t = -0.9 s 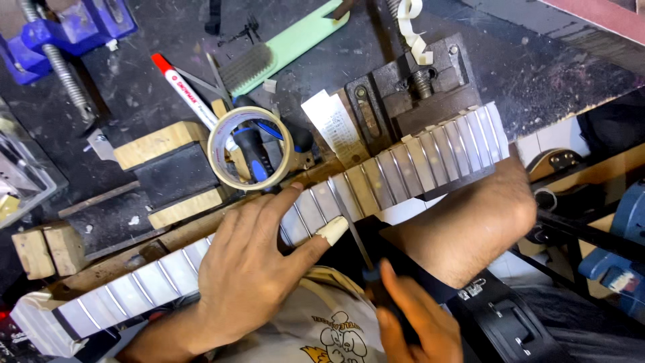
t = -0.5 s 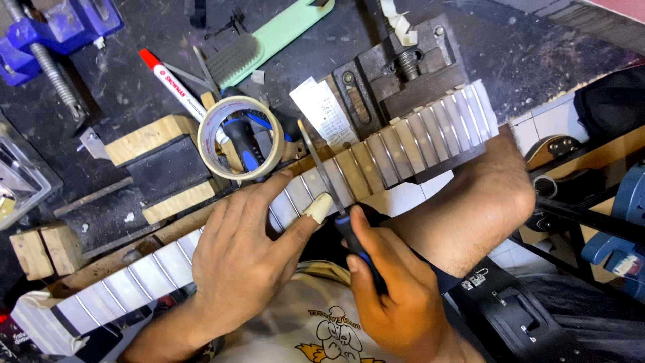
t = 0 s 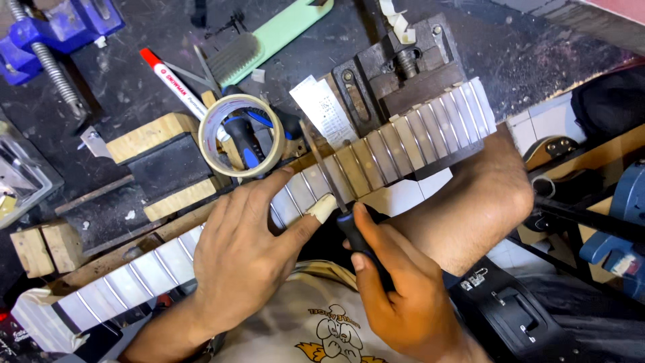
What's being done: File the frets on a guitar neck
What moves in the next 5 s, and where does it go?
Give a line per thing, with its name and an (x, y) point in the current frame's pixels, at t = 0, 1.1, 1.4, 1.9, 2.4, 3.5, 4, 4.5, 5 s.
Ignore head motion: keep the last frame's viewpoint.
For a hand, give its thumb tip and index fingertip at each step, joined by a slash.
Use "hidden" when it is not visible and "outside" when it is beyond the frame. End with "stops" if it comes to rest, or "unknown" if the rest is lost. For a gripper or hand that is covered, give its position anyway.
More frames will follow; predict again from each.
fret file with black and blue handle: (341, 206) (368, 270) (348, 241) (359, 248) (348, 221) (363, 252) (365, 263) (356, 255) (354, 247)
left hand: (315, 220)/(300, 198) (309, 227)/(312, 225) (311, 223)/(313, 222) (312, 227)/(312, 215) (311, 224)/(316, 204) (309, 218)/(310, 204) (311, 224)/(317, 207) (309, 221)/(309, 208) (305, 223)/(318, 202)
right hand: (364, 259)/(362, 211) (383, 312)/(383, 270) (370, 288)/(368, 247) (380, 302)/(361, 272) (363, 274)/(357, 235) (377, 301)/(372, 263) (383, 310)/(378, 280) (372, 299)/(369, 264) (370, 295)/(367, 259)

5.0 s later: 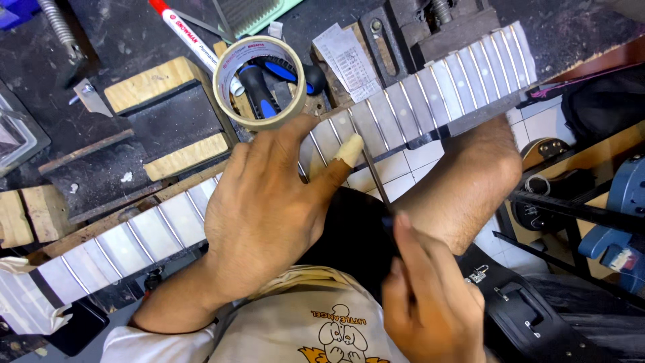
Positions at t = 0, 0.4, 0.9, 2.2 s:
fret file with black and blue handle: (384, 204) (389, 211) (395, 222) (377, 178)
left hand: (329, 177)/(344, 153) (344, 179)/(342, 168) (340, 179)/(349, 165) (339, 179)/(354, 166)
right hand: (402, 256)/(400, 215) (407, 266)/(405, 228) (415, 269)/(410, 236) (392, 236)/(382, 198)

